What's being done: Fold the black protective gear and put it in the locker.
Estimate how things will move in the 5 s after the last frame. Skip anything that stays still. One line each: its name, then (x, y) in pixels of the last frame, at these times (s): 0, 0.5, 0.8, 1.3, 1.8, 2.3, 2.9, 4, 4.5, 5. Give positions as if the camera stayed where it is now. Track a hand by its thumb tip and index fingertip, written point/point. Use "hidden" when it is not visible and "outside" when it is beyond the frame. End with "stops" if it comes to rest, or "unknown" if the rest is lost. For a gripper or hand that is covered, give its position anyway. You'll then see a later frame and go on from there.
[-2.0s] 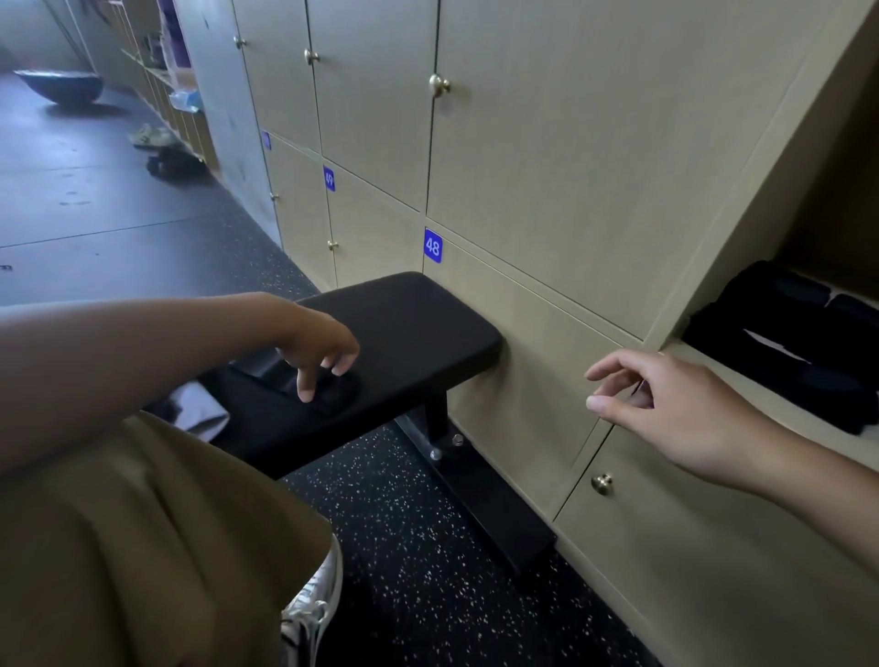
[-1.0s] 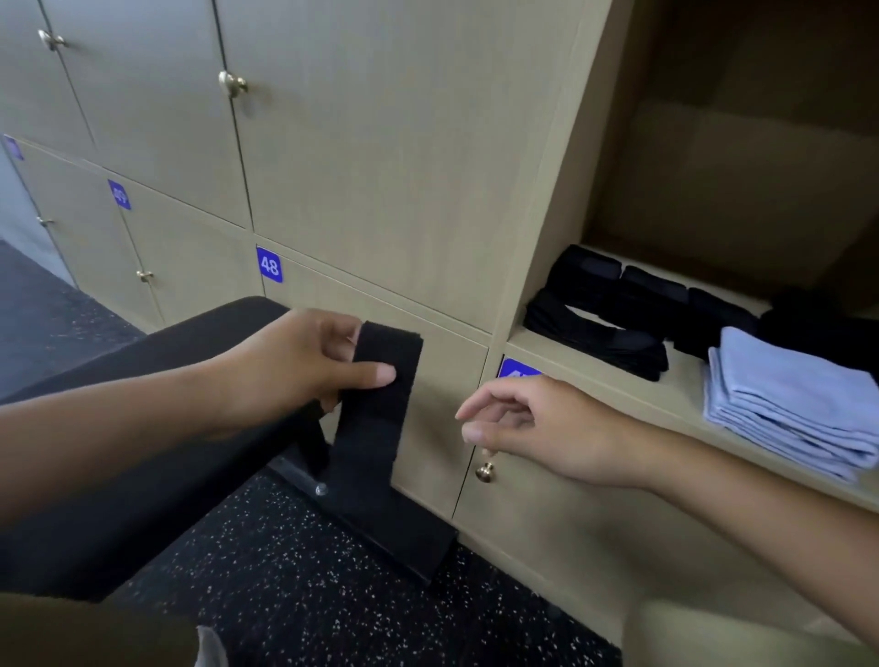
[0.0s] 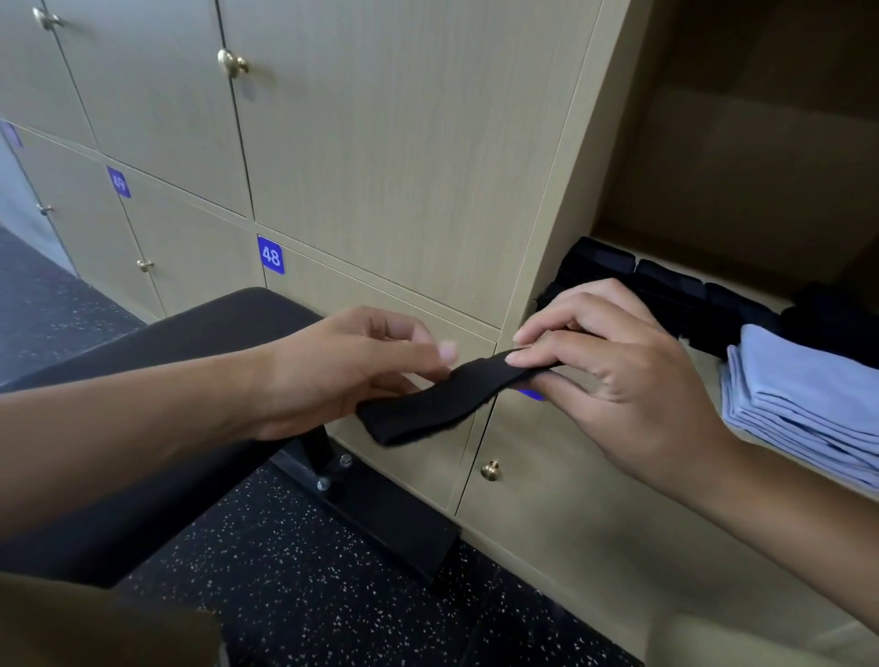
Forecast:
narrow black strap: (446, 399) (465, 384) (482, 372) (506, 373) (539, 365) (627, 278) (592, 316) (588, 313) hidden hidden
left hand: (467, 358)/(438, 382) (476, 362)/(459, 339) (490, 351)/(462, 314) (498, 335)/(497, 331) (502, 329)/(503, 323) (480, 362)/(487, 361) (458, 371)/(458, 378) (394, 367)/(395, 371) (344, 365)/(343, 369) (149, 359)/(149, 366)
right hand: (517, 364)/(515, 359) (564, 331)/(550, 308) (512, 356)/(515, 341) (519, 343)/(524, 336) (525, 339)/(540, 319) (631, 306)/(653, 271) (588, 336)/(596, 304) (583, 337)/(585, 282) (519, 339)/(526, 335) (318, 401)/(313, 371)

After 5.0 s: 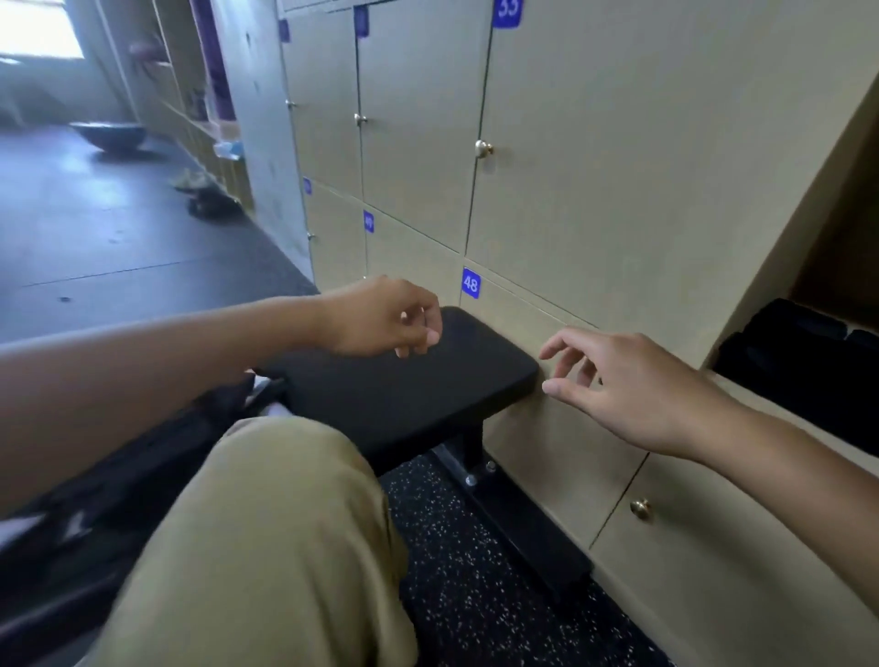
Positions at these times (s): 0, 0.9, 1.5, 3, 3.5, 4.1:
pile of black gear and grey cloths: (227, 410) (227, 410) (154, 468) (427, 374) (434, 373) (435, 360)
black wrist wrap: hidden hidden hidden hidden (457, 329) (496, 324)
black wrist wrap: hidden hidden hidden hidden (383, 332) (405, 270)
left hand: (433, 337)/(432, 341) outside/(26, 381) (57, 527)/(96, 413) (409, 385)/(395, 334) (396, 335)/(389, 330) (406, 272)/(398, 281)
right hand: (542, 381)/(539, 362) (98, 411)/(110, 350) (166, 465)/(165, 395) (462, 362)/(449, 311) (454, 346)/(459, 310) (500, 322)/(507, 298)

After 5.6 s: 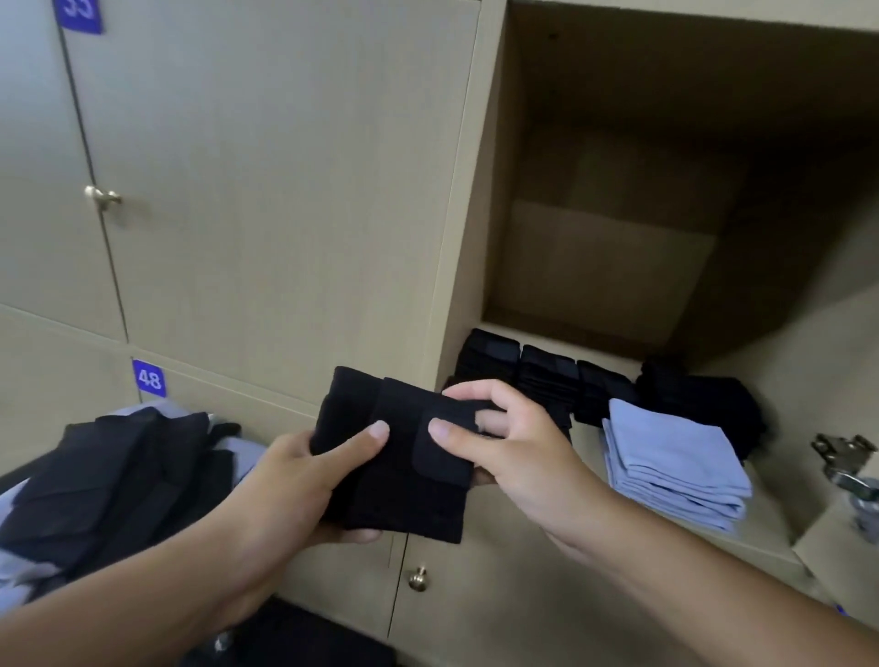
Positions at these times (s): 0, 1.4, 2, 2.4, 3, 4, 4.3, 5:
black wrist wrap: (423, 461) (452, 472) (522, 351) (508, 333) (497, 339) (488, 349) stops
black wrist wrap: (346, 413) (382, 424) (400, 454) (395, 463) (402, 467) (400, 478) (411, 479) (430, 485)
black wrist wrap: hidden hidden (412, 520) (404, 532) (409, 535) (417, 541) (435, 542) (461, 551)
left hand: (389, 431)/(393, 447) (406, 427)/(417, 439) (396, 438)/(407, 449) (392, 444)/(392, 467) (399, 447)/(402, 469) (398, 454)/(406, 452) (413, 453)/(425, 438) (426, 507)/(434, 480)
right hand: (435, 425)/(445, 398) (467, 469)/(481, 434) (533, 354)/(534, 327) (521, 343)/(522, 314) (504, 342)/(513, 324) (458, 398)/(447, 404) (424, 433)/(417, 436) (453, 414)/(448, 409)

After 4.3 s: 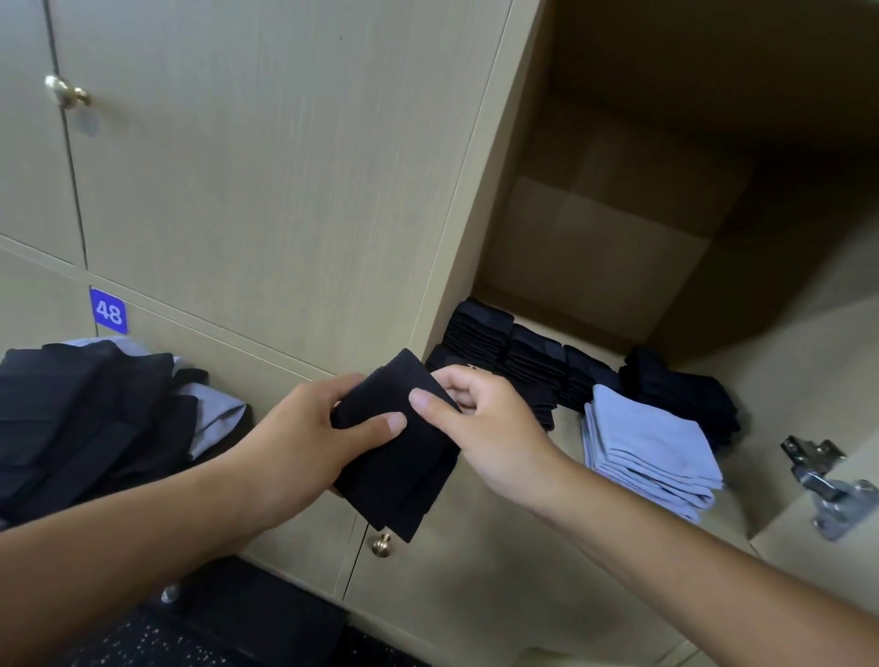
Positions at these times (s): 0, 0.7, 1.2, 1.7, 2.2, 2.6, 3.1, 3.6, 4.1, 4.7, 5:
black wrist wrap: (396, 440) (417, 468) (479, 391) (413, 443) (403, 431) (454, 444) (475, 467) (565, 335) (554, 330) (544, 337) (544, 338)
black wrist wrap: (416, 506) (441, 517) (410, 498) (379, 486) (377, 478) (360, 469) (394, 525) (403, 514) (397, 515) (397, 516) (391, 512)
left hand: (401, 413)/(415, 399) (409, 469)/(420, 443) (407, 474)/(400, 464) (375, 389)/(391, 429) (381, 404)/(370, 428) (371, 386)/(364, 413) (419, 420)/(404, 458) (414, 474)/(410, 466) (413, 477)/(407, 467) (416, 474)/(410, 467) (407, 469)/(402, 465)
right hand: (414, 394)/(406, 397) (446, 377)/(440, 373) (514, 358)/(515, 355) (434, 442)/(434, 398) (442, 422)/(462, 371) (472, 384)/(488, 353) (466, 398)/(475, 367) (586, 337)/(565, 317) (582, 341)/(570, 327) (572, 344)/(559, 336) (570, 347)/(561, 340)

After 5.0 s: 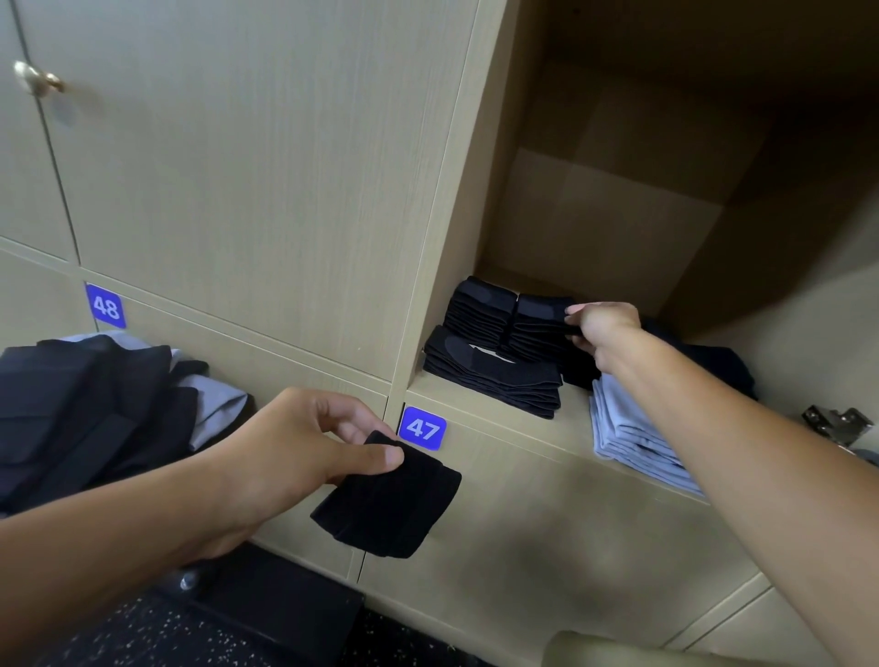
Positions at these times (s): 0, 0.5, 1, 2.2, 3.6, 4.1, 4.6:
black wrist wrap: (389, 496) (365, 479) (354, 415) (389, 459) (580, 319) (639, 324) (617, 335)
left hand: (404, 453)/(399, 449) (386, 428)/(381, 437) (385, 386)/(378, 389) (395, 387)/(391, 387) (459, 425)/(447, 414) (460, 467)/(453, 453) (460, 476)/(450, 464)
right hand: (576, 323)/(566, 316) (559, 310)/(546, 311) (415, 344)/(402, 389) (427, 412)/(457, 382) (567, 312)/(567, 296) (633, 326)/(638, 306) (618, 337)/(619, 321)

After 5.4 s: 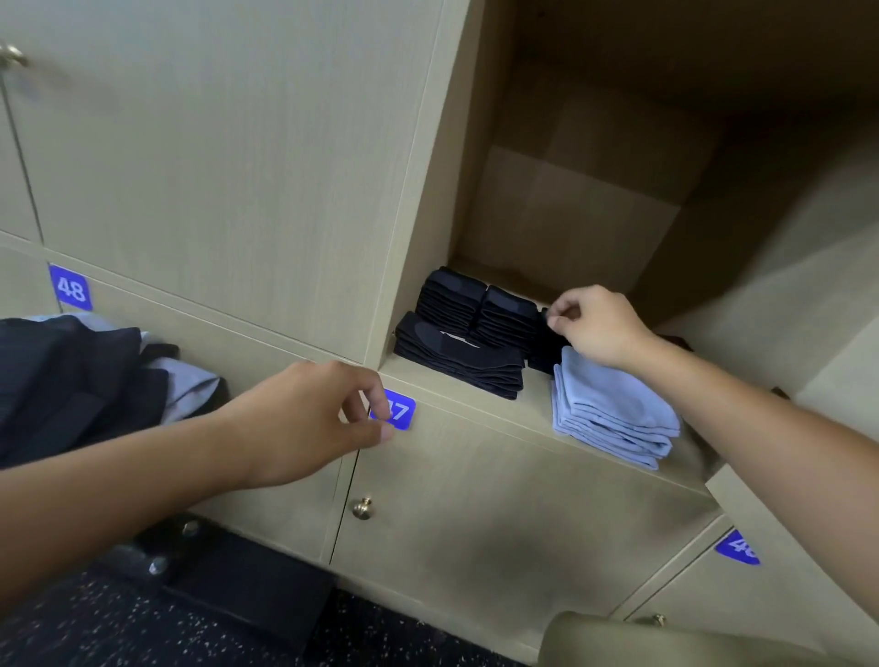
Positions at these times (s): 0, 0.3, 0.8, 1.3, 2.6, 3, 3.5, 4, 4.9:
bunch of black wrist wraps: hidden hidden hidden outside outside (125, 350) (240, 366) (287, 339) (327, 379)
left hand: (396, 425)/(383, 426) (363, 419)/(351, 422) (223, 372)/(210, 378) outside outside (126, 331)/(134, 331) (202, 320)/(234, 357) (242, 363)/(246, 356) (277, 354)/(301, 368)
right hand: (554, 317)/(549, 323) (482, 352)/(477, 356) (335, 409)/(332, 407) (248, 430)/(249, 417) (258, 401)/(255, 379) (212, 411)/(198, 278) (252, 367)/(267, 345) (307, 334)/(303, 296) (390, 360)/(394, 338)

